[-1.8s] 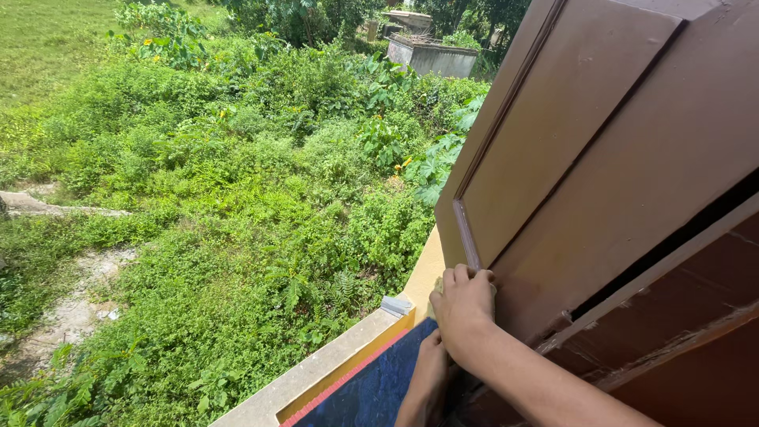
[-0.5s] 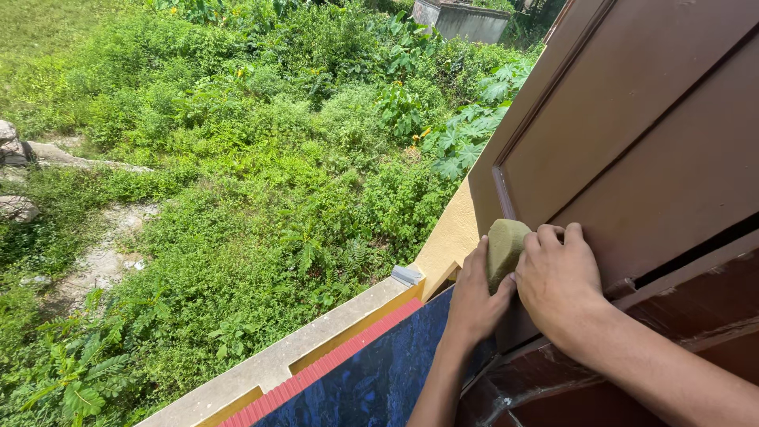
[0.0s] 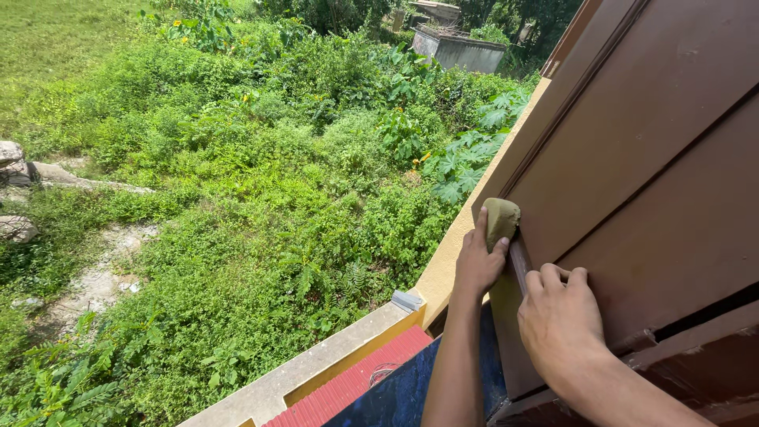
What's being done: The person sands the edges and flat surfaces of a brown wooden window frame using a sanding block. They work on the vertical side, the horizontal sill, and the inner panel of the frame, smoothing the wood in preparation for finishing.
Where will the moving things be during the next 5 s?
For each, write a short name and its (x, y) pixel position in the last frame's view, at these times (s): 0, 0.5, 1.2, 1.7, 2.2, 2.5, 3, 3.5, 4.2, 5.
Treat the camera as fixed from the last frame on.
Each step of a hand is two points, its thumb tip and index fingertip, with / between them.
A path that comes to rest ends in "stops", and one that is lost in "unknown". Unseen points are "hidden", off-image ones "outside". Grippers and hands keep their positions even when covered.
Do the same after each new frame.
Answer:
olive-yellow sanding sponge block: (499, 223) (509, 295) (503, 236) (513, 269) (497, 226) (500, 272) (498, 275) (498, 278) (494, 268) (487, 267)
left hand: (506, 241)/(480, 205) (518, 323)/(495, 274) (511, 257)/(484, 221) (519, 305)/(493, 249) (506, 244)/(476, 219) (515, 300)/(473, 268) (520, 300)/(478, 272) (513, 304)/(480, 279) (510, 291)/(474, 266) (504, 292)/(470, 264)
right hand: (545, 326)/(546, 298) (544, 335)/(545, 304) (539, 331)/(542, 294) (538, 335)/(539, 299) (538, 336)/(541, 295) (530, 331)/(535, 295) (539, 336)/(537, 293) (537, 336)/(534, 296) (541, 341)/(522, 285) (536, 331)/(525, 288)

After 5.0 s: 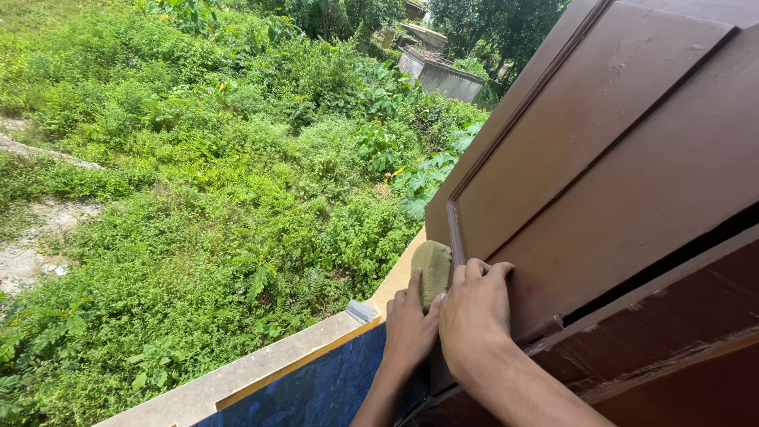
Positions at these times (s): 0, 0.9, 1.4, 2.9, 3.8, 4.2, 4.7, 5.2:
olive-yellow sanding sponge block: (432, 272) (449, 259) (454, 261) (444, 262) (442, 267) (450, 290) (441, 268) (455, 253)
left hand: (444, 298)/(416, 268) (453, 294)/(433, 256) (455, 296)/(437, 257) (452, 293)/(431, 257) (448, 301)/(427, 265) (456, 338)/(442, 291) (450, 299)/(426, 269) (460, 288)/(441, 251)
right hand: (465, 334)/(462, 293) (470, 343)/(466, 290) (472, 343)/(471, 290) (470, 336)/(469, 292) (476, 336)/(478, 292) (474, 342)/(480, 294) (471, 324)/(474, 295) (476, 332)/(474, 284)

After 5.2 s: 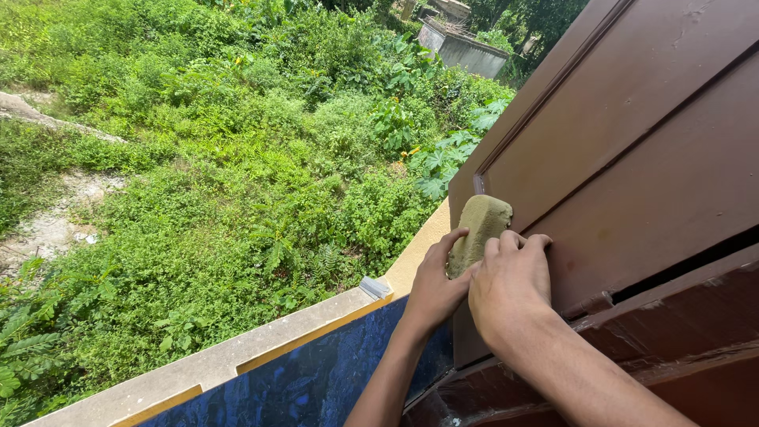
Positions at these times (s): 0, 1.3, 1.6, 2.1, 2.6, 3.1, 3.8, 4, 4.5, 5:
olive-yellow sanding sponge block: (479, 231) (476, 242) (467, 243) (471, 235) (460, 241) (467, 247) (460, 214) (468, 241) (464, 220) (465, 216)
left hand: (483, 267)/(464, 229) (484, 285)/(459, 237) (474, 281)/(449, 239) (474, 274)/(456, 230) (468, 271)/(446, 236) (476, 283)/(454, 246) (470, 240)/(446, 216) (473, 275)/(451, 241) (465, 242)/(447, 224) (461, 243)/(447, 222)
right hand: (498, 311)/(498, 263) (497, 316)/(500, 276) (494, 318)/(495, 274) (495, 327)/(491, 275) (492, 321)/(489, 269) (488, 322)/(493, 276) (488, 331)/(495, 288) (491, 345)/(499, 290) (488, 340)/(497, 285) (486, 338)/(495, 285)

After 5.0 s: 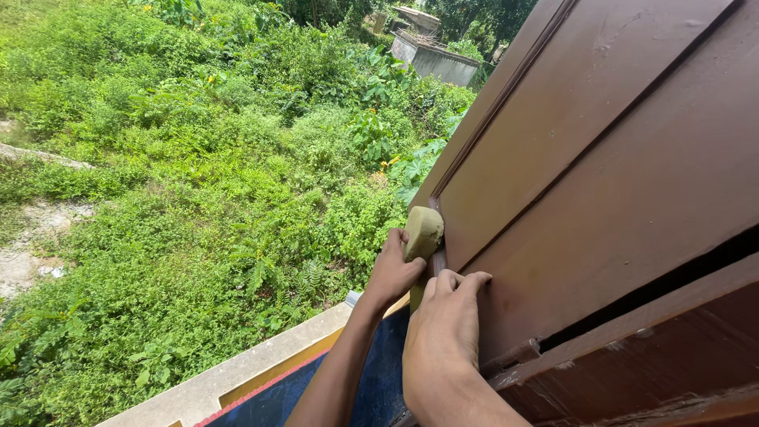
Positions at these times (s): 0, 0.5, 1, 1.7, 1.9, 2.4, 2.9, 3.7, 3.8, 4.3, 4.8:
olive-yellow sanding sponge block: (423, 234) (421, 249) (419, 222) (426, 193) (420, 212) (417, 223) (422, 226) (416, 225) (421, 242) (422, 215) (422, 242)
left hand: (420, 262)/(406, 240) (417, 274)/(401, 254) (417, 250)/(402, 232) (422, 218)/(408, 198) (425, 227)/(404, 210) (422, 236)/(403, 223) (427, 237)/(405, 224) (423, 240)/(402, 225) (428, 257)/(405, 239) (429, 226)/(408, 214) (433, 264)/(405, 242)
right hand: (438, 369)/(447, 310) (434, 361)/(448, 305) (439, 368)/(450, 307) (443, 355)/(455, 305) (444, 356)/(457, 302) (447, 367)/(453, 304) (450, 354)/(455, 294) (446, 328)/(454, 285) (445, 319)/(453, 285) (437, 350)/(447, 301) (440, 319)/(449, 291)

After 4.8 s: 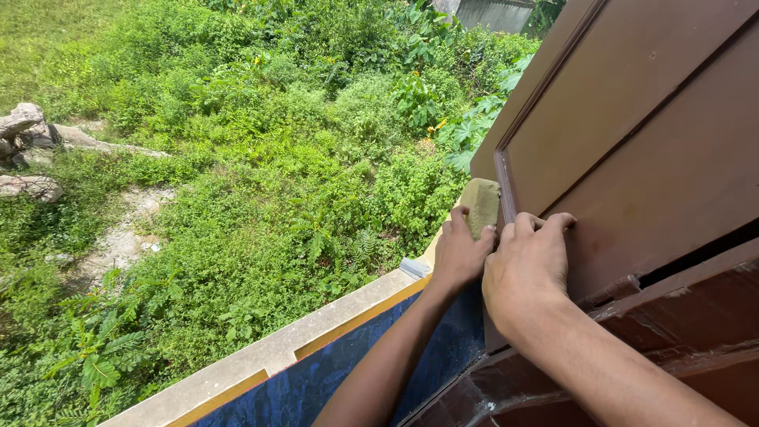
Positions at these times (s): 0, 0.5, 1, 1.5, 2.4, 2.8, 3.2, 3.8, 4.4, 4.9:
olive-yellow sanding sponge block: (480, 206) (483, 193) (482, 191) (486, 202) (484, 228) (493, 203) (573, 93) (492, 175) (598, 19) (501, 157)
left hand: (493, 228)/(462, 207) (490, 211)/(465, 194) (492, 211)/(464, 191) (492, 224)/(468, 199) (494, 260)/(468, 229) (496, 233)/(482, 200) (589, 138)/(553, 101) (504, 190)/(479, 170) (613, 53)/(566, 19) (513, 171)/(484, 152)
right hand: (505, 279)/(513, 252) (505, 276)/(520, 256) (506, 273)/(521, 259) (505, 280)/(518, 262) (502, 276)/(512, 255) (464, 282)/(471, 254) (599, 159)/(597, 140) outside outside/(724, 20) outside/(724, 21)

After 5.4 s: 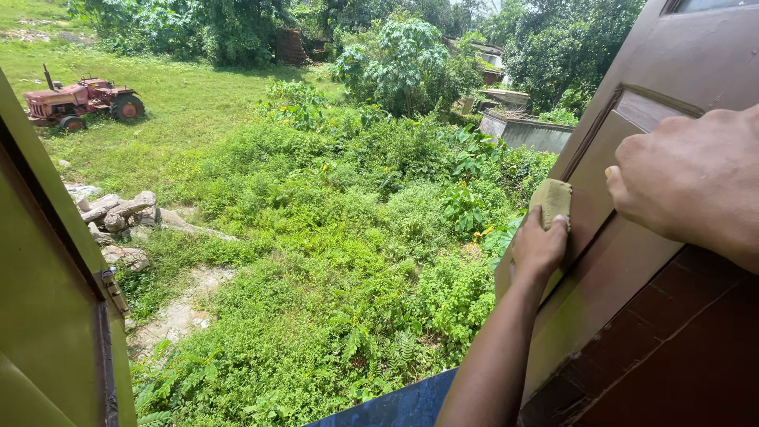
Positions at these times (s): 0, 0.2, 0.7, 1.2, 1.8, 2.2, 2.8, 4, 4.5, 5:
olive-yellow sanding sponge block: (550, 206) (605, 117) (557, 156) (569, 149) (652, 69) (643, 65) (613, 123) (636, 52) (631, 101) (615, 69)
left hand: (563, 217)/(535, 203) (618, 136)/(581, 114) (566, 171)/(539, 156) (580, 166)/(555, 143) (659, 107)/(632, 60) (649, 97)/(622, 57) (620, 158)/(594, 118) (643, 78)/(615, 51) (620, 143)/(602, 106) (611, 100)/(591, 69)
right hand: (620, 171)/(658, 195) (615, 172)/(648, 183) (606, 175)/(653, 198) (669, 124)/(715, 126) outside outside outside outside outside outside

